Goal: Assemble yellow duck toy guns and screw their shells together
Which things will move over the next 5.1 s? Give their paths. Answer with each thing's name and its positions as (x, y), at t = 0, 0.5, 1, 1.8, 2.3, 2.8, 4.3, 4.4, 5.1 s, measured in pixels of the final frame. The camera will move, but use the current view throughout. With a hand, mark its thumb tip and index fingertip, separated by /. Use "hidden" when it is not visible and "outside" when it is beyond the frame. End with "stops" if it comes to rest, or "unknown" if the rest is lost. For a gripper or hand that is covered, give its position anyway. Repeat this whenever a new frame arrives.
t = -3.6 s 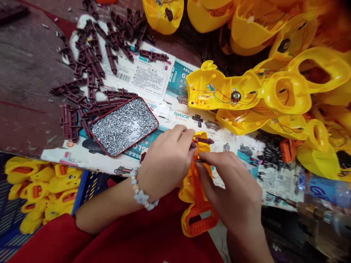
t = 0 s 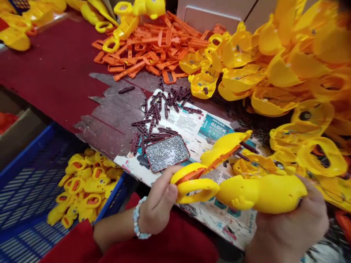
yellow duck shell half with orange trigger: (215, 156) (209, 155) (206, 154) (216, 162) (227, 164) (222, 163) (146, 137) (176, 133) (202, 202)
yellow duck shell half with speaker: hidden (250, 196) (244, 194) (233, 188) (241, 188) (247, 181) (133, 186) (157, 158) (198, 180)
maroon plastic bar: (248, 148) (235, 148) (229, 147) (256, 157) hidden hidden (109, 146) hidden hidden
left hand: (172, 183)/(187, 169) (179, 194)/(193, 190) (179, 198)/(195, 191) (187, 214)/(185, 202) (188, 223)/(180, 215) (192, 216)/(186, 209) unknown

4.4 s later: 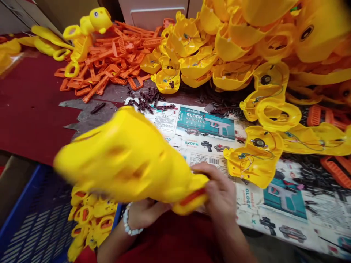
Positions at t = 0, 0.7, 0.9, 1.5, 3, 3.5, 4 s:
yellow duck shell half with orange trigger: (144, 139) (186, 198) (189, 201) (189, 201) (189, 204) (196, 203) (190, 209)
yellow duck shell half with speaker: (134, 168) (181, 176) (184, 179) (185, 178) (187, 181) (196, 181) (190, 189)
left hand: (157, 190)/(158, 181) (181, 204)/(174, 160) (163, 203)/(172, 170) (173, 194)/(175, 175) (167, 210)/(172, 169) (180, 231)/(177, 174) (187, 225)/(180, 176)
right hand: (211, 179)/(195, 171) (175, 209)/(182, 179) (175, 209)/(184, 179) (175, 209)/(182, 181) (177, 204)/(180, 189) (200, 197)/(202, 179) (198, 204)/(196, 182)

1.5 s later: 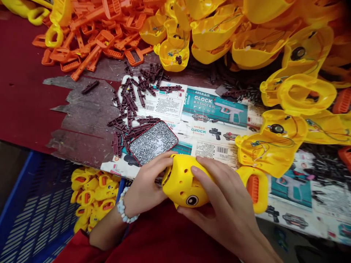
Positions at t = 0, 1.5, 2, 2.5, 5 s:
yellow duck shell half with orange trigger: (197, 192) (197, 196) (208, 196) (200, 202) (228, 199)
yellow duck shell half with speaker: (192, 168) (195, 171) (208, 172) (199, 181) (225, 177)
left hand: (178, 184)/(180, 164) (172, 201)/(177, 158) (189, 225)/(187, 165) (199, 222)/(189, 167) (201, 216)/(200, 165)
right hand: (182, 201)/(190, 172) (184, 195)/(187, 180) (213, 190)/(212, 169) (208, 196)/(205, 173) (236, 212)/(235, 182)

